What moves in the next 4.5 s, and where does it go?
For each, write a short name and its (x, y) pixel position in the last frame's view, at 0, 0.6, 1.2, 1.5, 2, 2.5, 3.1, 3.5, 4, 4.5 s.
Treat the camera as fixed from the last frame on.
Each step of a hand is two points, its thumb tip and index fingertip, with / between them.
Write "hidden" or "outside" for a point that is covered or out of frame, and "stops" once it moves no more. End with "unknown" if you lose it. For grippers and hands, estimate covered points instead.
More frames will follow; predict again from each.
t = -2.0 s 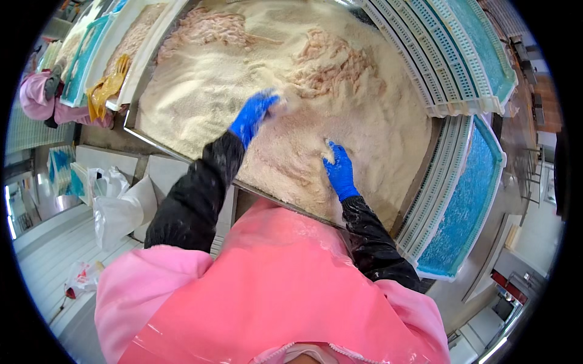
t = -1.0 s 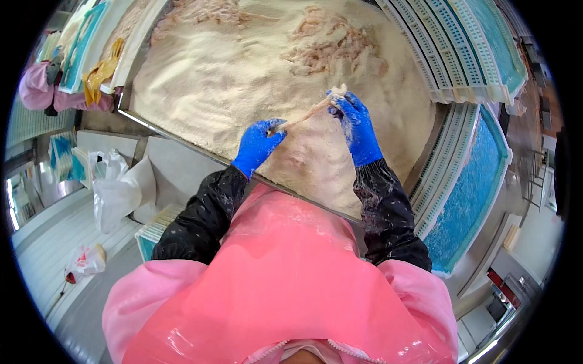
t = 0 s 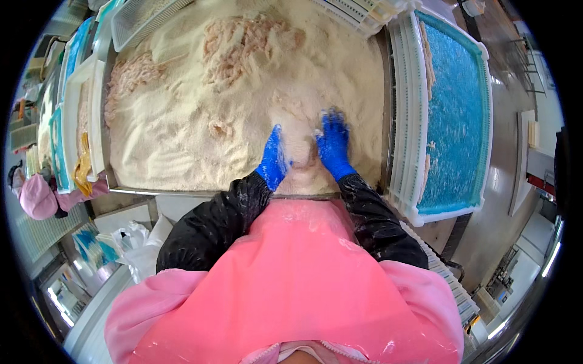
long breaded meat strip: hidden (299, 135) (466, 68) (432, 54) (435, 59) stops
breaded meat strip: (219, 130) (219, 130) (219, 130) (219, 130) (219, 130) (219, 130) (244, 145) (250, 145) (240, 159) (328, 114)
left hand: (292, 130)/(303, 129) (287, 128)/(313, 130) (260, 129)/(279, 137) (257, 131)/(277, 138) (262, 130)/(280, 136) (245, 151)/(256, 149) (240, 157)/(241, 149) (241, 136)/(254, 127) (238, 146)/(257, 137) (240, 130)/(234, 119)
right hand: (311, 130)/(320, 111) (305, 138)/(310, 127) (465, 65)/(459, 63) (436, 45)/(437, 42) (445, 71)/(442, 65) (281, 123)/(274, 108) (280, 155)/(277, 144) (255, 153)/(251, 138) (270, 142)/(259, 122) (338, 108)/(332, 101)

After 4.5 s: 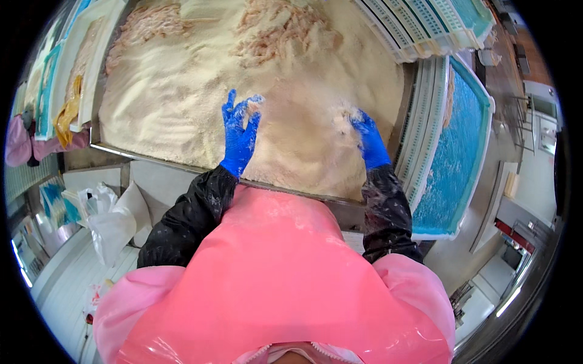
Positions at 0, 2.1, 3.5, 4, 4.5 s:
breaded meat strip: (345, 121) (294, 121) (425, 185) (426, 198) (425, 192)
left hand: (257, 112)/(254, 99) (293, 113)/(300, 95) (410, 157)/(406, 131) (373, 166)/(369, 136) (283, 149)/(297, 134)
right hand: (352, 118)/(347, 109) (297, 145)/(304, 143) (427, 179)/(437, 158) (443, 203)/(434, 176) (337, 152)/(346, 130)

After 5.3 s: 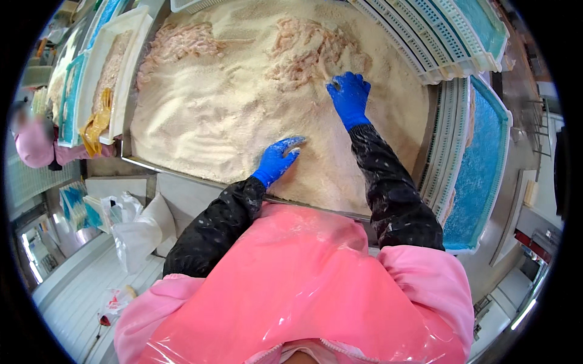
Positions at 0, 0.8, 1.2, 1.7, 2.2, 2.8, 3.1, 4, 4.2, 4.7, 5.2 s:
short curved meat strip: (339, 80) (310, 128) (307, 148) (273, 136) (271, 144) (273, 146) (272, 145) (270, 132) stops
breaded meat strip: hidden hidden hidden hidden hidden (356, 85) (356, 111) (325, 145) (330, 143) (351, 146) (492, 116)
left hand: (298, 151)/(303, 140) (304, 113)/(321, 112) (301, 134)/(314, 130) (280, 135)/(278, 122) (264, 131)/(271, 123) (269, 131)/(274, 122) (274, 131)/(276, 121) (323, 130)/(338, 130) (327, 131)/(345, 134) (319, 135)/(334, 151) (307, 129)/(325, 148)
right hand: (330, 86)/(335, 82) (313, 136)/(319, 121) (328, 95)/(339, 81) (347, 106)/(351, 94) (330, 99)/(335, 94) (351, 83)/(351, 83) (348, 113)/(354, 112) (323, 143)/(331, 125) (323, 148)/(329, 130) (360, 155)/(353, 155) (488, 123)/(487, 121)

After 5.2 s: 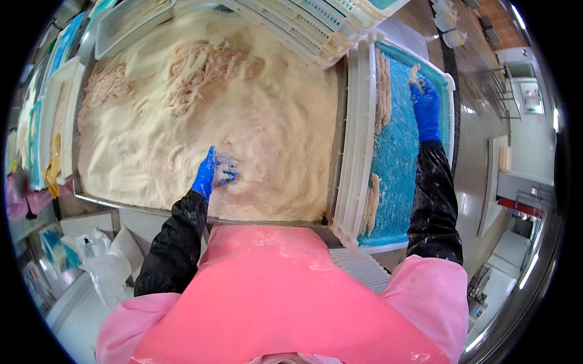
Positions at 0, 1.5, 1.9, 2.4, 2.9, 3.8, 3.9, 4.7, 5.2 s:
breaded meat strip: hidden (235, 73) (231, 79) (225, 115) (229, 139) (220, 155) (236, 158) (282, 168) (397, 146)
left hand: (211, 146)/(234, 161) (220, 162)/(235, 168) (221, 162)/(234, 169) (219, 162)/(231, 166) (215, 140)/(225, 132) (220, 144)/(238, 141) (232, 146)/(254, 148) (228, 150)/(248, 151) (222, 148)/(237, 150)
right hand: (411, 88)/(410, 87) (227, 78)/(234, 73) (228, 80)/(233, 78) (240, 145)/(244, 141) (236, 144)/(240, 128) (226, 160)/(232, 139) (233, 155)/(239, 137) (292, 171)/(279, 160) (399, 160)/(396, 145)

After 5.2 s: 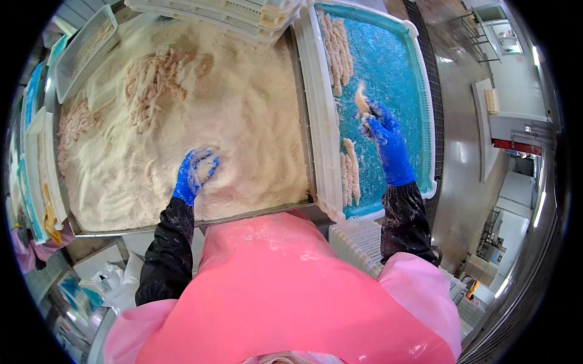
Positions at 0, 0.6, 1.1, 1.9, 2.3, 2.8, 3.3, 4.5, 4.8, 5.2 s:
breaded meat strip: (363, 104) (359, 157) (358, 164) stops
breaded meat strip: hidden hidden hidden hidden hidden (161, 129) (196, 167) (235, 177) (377, 162) (365, 166)
left hand: (192, 151)/(208, 149) (189, 152)/(201, 149) (188, 151)/(198, 147) (207, 154)/(211, 148) (194, 179)/(197, 170) (191, 178)/(200, 169) (176, 170)/(170, 157) (192, 169)/(215, 168) (191, 168)/(209, 168) (188, 168)/(204, 168)
right hand: (369, 118)/(363, 103) (370, 194)/(367, 179) (367, 200)/(364, 192) (235, 152)/(226, 132) (183, 143)/(176, 131) (166, 136)/(163, 128) (227, 158)/(220, 145) (244, 173)/(235, 169) (377, 173)/(377, 161) (374, 156)/(372, 145)

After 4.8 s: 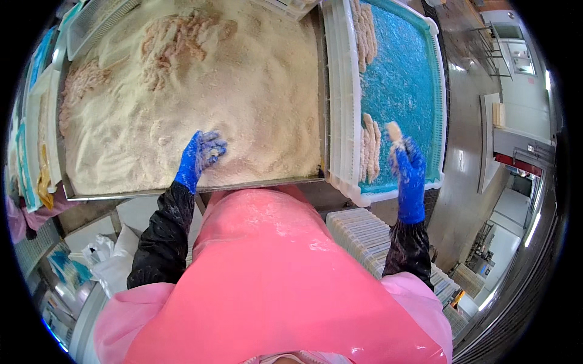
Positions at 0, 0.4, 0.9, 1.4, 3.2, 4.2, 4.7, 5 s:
breaded meat strip: (395, 139) (379, 144) stops
breaded meat strip: hidden hidden hidden hidden (211, 123) (333, 132) (384, 142) (384, 142)
left hand: (200, 131)/(219, 134) (197, 131)/(214, 134) (204, 135)/(213, 135) (177, 149)/(180, 141) (186, 126)/(200, 117) (196, 128)/(217, 131) (199, 129)/(212, 130) (238, 150)/(235, 132)
right hand: (394, 151)/(394, 140) (389, 137)/(388, 127) (349, 146)/(340, 129) (190, 103)/(185, 96) (212, 125)/(216, 104) (345, 146)/(339, 138) (394, 142)/(394, 131) (394, 150)/(394, 138)

